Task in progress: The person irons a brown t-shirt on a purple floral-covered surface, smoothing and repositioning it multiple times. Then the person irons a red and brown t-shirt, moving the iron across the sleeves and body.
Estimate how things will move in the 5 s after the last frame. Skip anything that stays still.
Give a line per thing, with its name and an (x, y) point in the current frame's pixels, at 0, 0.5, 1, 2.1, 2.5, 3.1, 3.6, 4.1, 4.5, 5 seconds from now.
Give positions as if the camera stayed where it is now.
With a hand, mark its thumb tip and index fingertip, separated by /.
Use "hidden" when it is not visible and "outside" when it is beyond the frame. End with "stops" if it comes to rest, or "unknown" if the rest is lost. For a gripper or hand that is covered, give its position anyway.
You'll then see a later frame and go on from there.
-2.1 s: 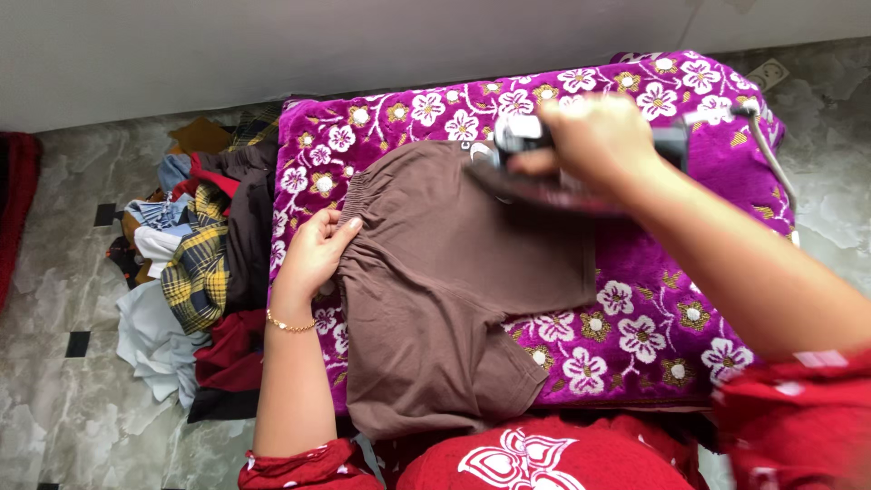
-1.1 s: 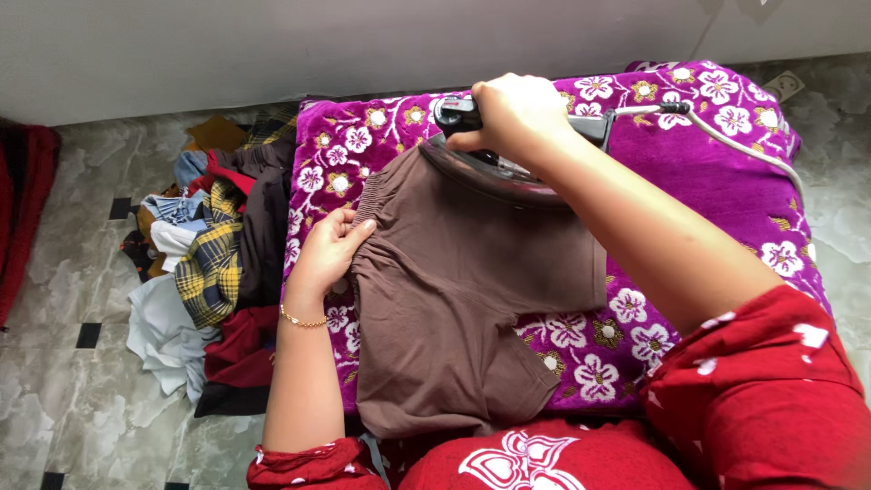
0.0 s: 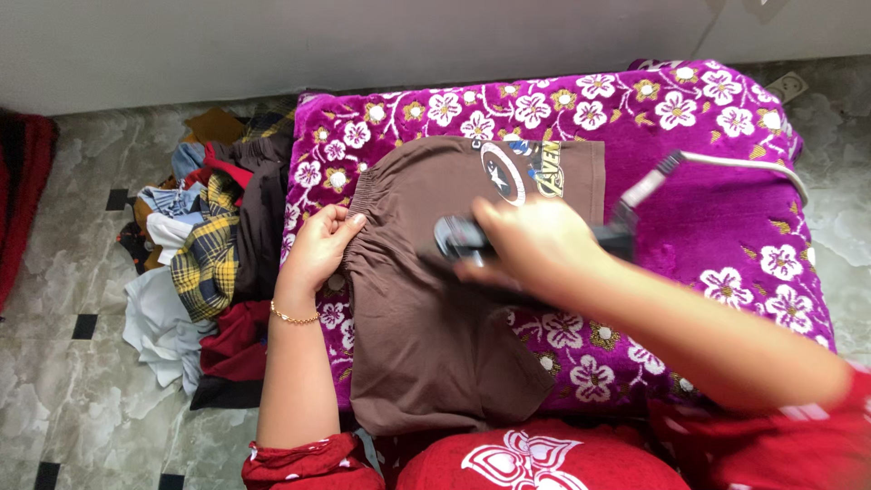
black clothes iron: (531, 259) (490, 245) (618, 289) (719, 121) (763, 94) (773, 100) stops
brown printed shorts: (463, 283) (462, 285) (454, 287) (450, 279) (449, 279) (449, 278) (447, 261) (464, 18) (515, 206) (514, 206)
left hand: (360, 219)/(361, 221) (358, 220)/(359, 223) (355, 219)/(361, 223) (375, 192)/(392, 185) (371, 177)/(388, 178) (358, 189)/(368, 190) (341, 175)/(356, 165) (270, 22)/outside (412, 298)/(428, 280) (443, 296)/(427, 268)
right hand: (464, 275)/(497, 230) (423, 261)/(458, 224) (554, 303)/(586, 254) (723, 91)/(756, 77) (787, 113)/(796, 96) (655, 246)/(672, 247) (556, 146)/(552, 129) outside/(739, 2) (695, 283)/(668, 265) (781, 142)/(805, 118)

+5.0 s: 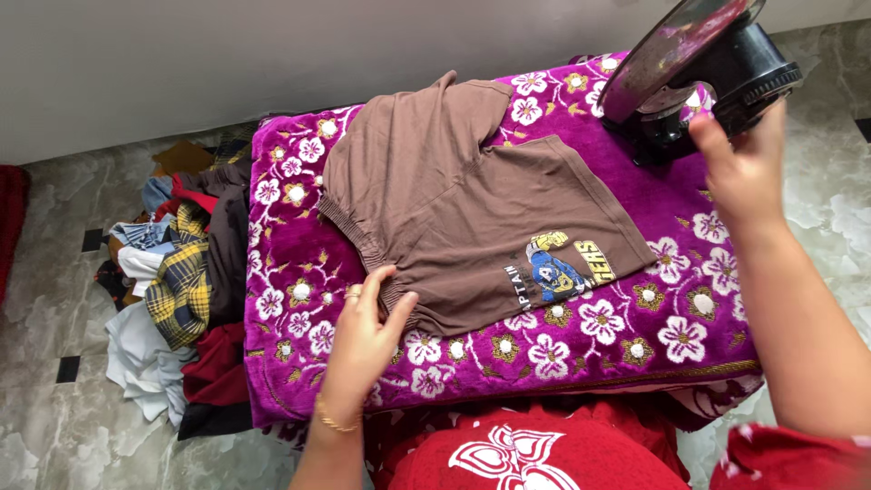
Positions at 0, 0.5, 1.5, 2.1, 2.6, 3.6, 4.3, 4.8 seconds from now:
black clothes iron: (694, 84) (585, 178) (577, 260) (538, 290) (499, 286) (499, 230) (480, 207) (577, 263)
left hand: (409, 303)/(393, 277) (423, 316)/(398, 275) (410, 318)/(385, 278) (398, 316)/(378, 276) (396, 328)/(381, 281) (395, 306)/(375, 264) (396, 307)/(374, 263) (391, 314)/(368, 265)
right hand: (704, 120)/(725, 95) (554, 202)/(586, 148) (529, 306)/(539, 246) (486, 331)/(494, 272) (450, 343)/(458, 284) (456, 293)/(475, 234) (422, 257)/(445, 199) (533, 329)/(544, 260)

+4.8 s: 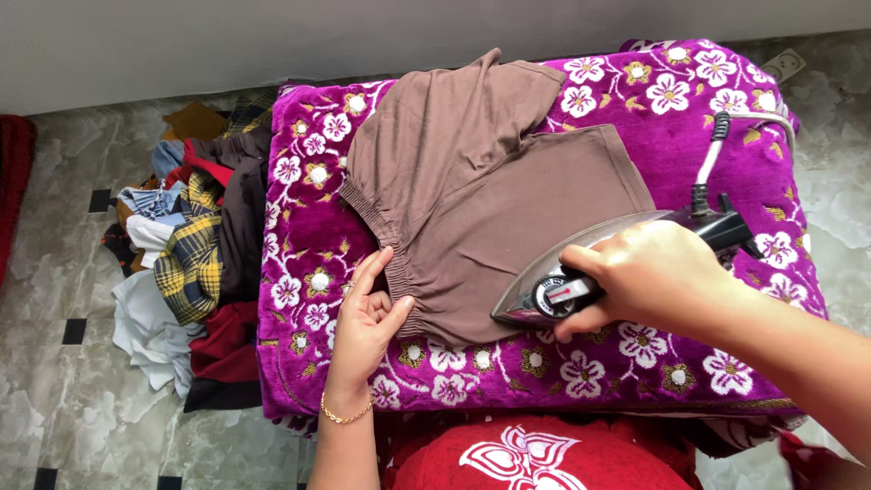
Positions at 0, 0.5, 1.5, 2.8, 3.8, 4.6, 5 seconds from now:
black clothes iron: (619, 269) (554, 188) (572, 245) (739, 41) (752, 59) stops
brown printed shorts: (487, 199) (490, 198) (487, 196) (492, 205) (438, 325) (583, 341) (523, 267)
left hand: (412, 302)/(391, 250) (411, 296)/(392, 242) (404, 294)/(384, 240) (534, 315)/(540, 300) (369, 325)/(380, 299) (433, 257)/(418, 235) (425, 148)/(408, 141)
right hand: (565, 335)/(582, 262) (489, 227)/(508, 168) (514, 294)/(530, 234) (812, 13)/(805, 10) (580, 188)/(589, 166) (859, 289)/outside (662, 143)/(691, 120)

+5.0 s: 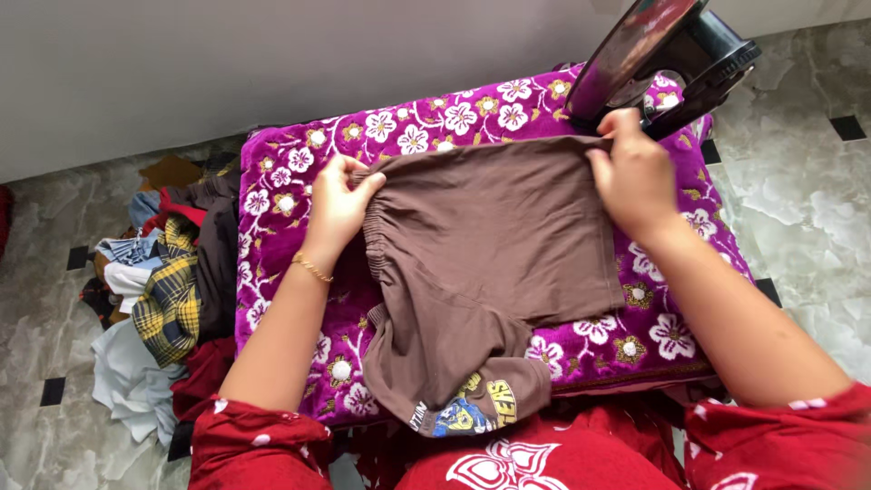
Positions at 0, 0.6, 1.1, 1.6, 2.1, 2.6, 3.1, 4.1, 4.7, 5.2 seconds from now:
black clothes iron: (656, 68) (656, 68) (606, 125) (507, 194) (582, 280) (478, 219) (585, 292) (630, 278) (488, 168) (616, 262)
brown printed shorts: (479, 272) (475, 278) (475, 289) (473, 289) (471, 283) (471, 282) (473, 282) (471, 282) (469, 288) (465, 284)
left hand: (382, 175)/(366, 171) (370, 236)/(375, 243) (381, 245)/(367, 249) (376, 246)/(373, 258) (374, 245)/(371, 258) (372, 241)/(372, 256) (373, 243)/(372, 257) stops
right hand: (593, 147)/(612, 125) (649, 127)/(705, 117) (594, 109)/(626, 85) (444, 187)/(466, 142) (520, 277)/(534, 218) (412, 194)/(434, 154) (526, 297)/(528, 234) (574, 316)/(575, 246) (424, 192)/(445, 142) (554, 305)/(569, 240)

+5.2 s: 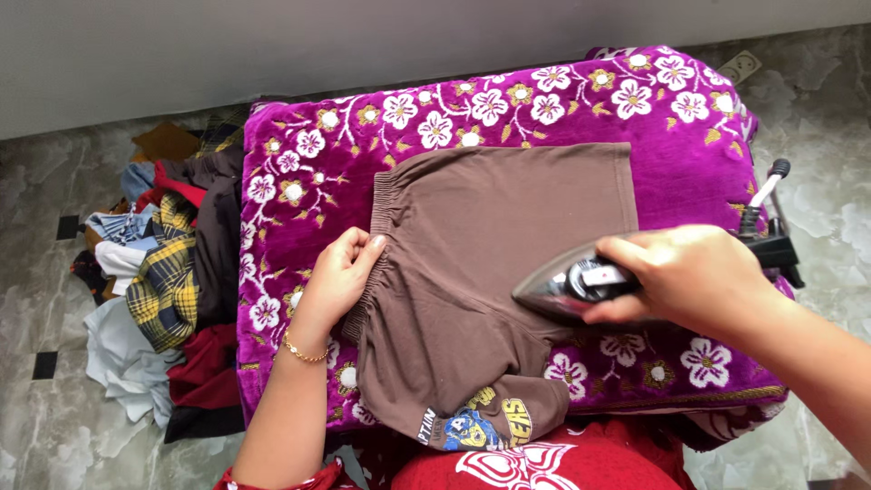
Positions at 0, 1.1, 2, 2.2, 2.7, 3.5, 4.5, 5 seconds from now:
black clothes iron: (651, 276) (631, 251) (615, 274) (566, 265) (572, 274) (521, 134) (502, 174) (610, 284)
right hand: (584, 318)/(603, 251) (570, 281)/(586, 224) (555, 317)/(568, 250) (506, 291)/(527, 235) (513, 310)/(521, 247) (456, 159)/(467, 94) (428, 190)/(462, 142) (549, 323)/(571, 261)

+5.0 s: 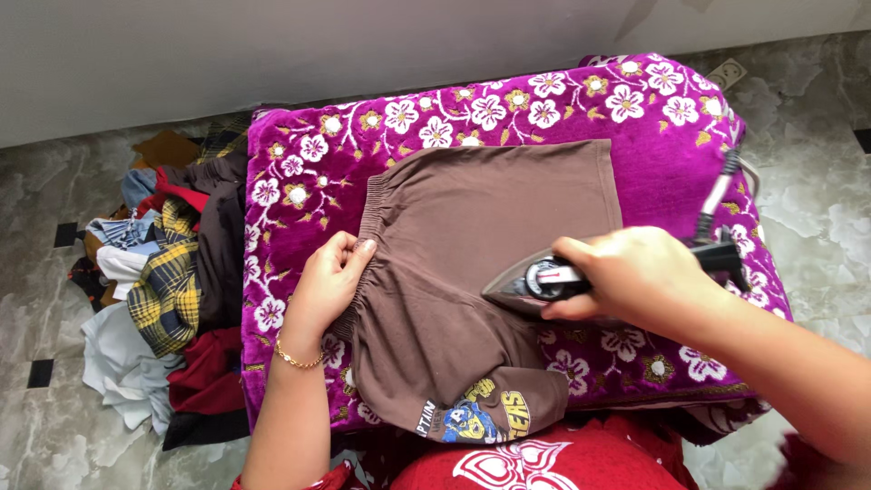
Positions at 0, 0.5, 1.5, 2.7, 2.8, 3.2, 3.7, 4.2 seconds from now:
black clothes iron: (610, 279) (488, 243) (573, 144) (707, 84) (719, 88) stops
brown printed shorts: (472, 280) (471, 278) (472, 281) (465, 274) (469, 273) (464, 277) (486, 223) (479, 222)
left hand: (372, 245)/(366, 257) (369, 242)/(364, 254) (367, 242)/(365, 254) (348, 281)/(340, 259) (347, 293)/(339, 268) (313, 284)/(336, 278) (357, 225)/(353, 214) (373, 196)/(363, 206)
right hand: (550, 319)/(570, 259) (417, 261)/(455, 220) (502, 145)/(541, 100) (734, 114)/(752, 84) (719, 128)/(819, 100) (508, 443)/(493, 386) (615, 219)/(598, 211) (560, 244)/(597, 210)

